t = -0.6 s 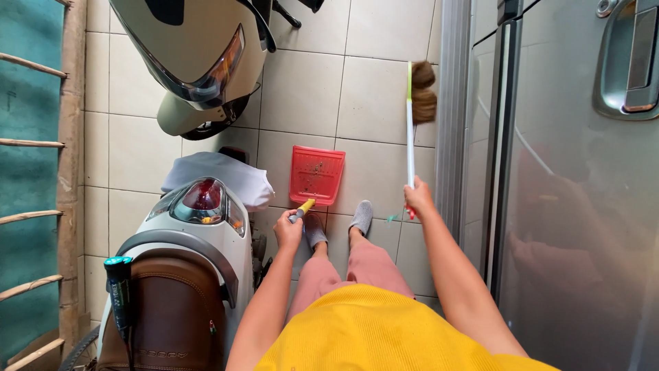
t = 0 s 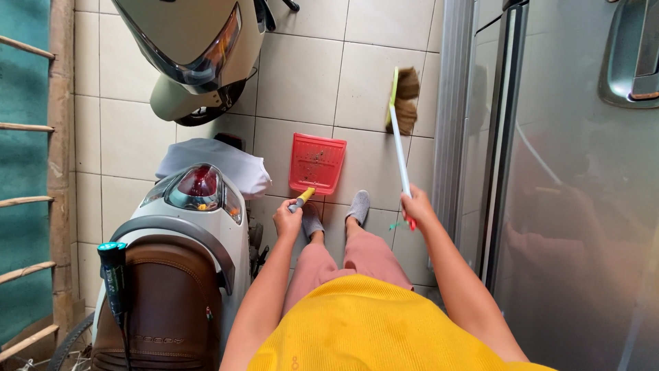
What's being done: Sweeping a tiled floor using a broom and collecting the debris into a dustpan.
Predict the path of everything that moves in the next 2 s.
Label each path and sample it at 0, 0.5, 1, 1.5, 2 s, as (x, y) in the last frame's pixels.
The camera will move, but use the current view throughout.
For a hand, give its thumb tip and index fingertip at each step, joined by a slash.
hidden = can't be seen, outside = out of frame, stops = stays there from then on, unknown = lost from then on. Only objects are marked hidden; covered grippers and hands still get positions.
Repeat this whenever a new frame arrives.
broom with white handle and green head: (396, 134) (381, 102) (287, 143) (370, 94) (391, 147)
red dustpan with long handle: (316, 166) (308, 174) stops
left hand: (297, 209)/(296, 201) (292, 214)/(291, 206) (295, 222)/(292, 214) stops
right hand: (404, 196)/(403, 191) (407, 197)/(411, 179) (334, 183)/(332, 173) (398, 155)/(400, 144) (427, 203)/(427, 204)

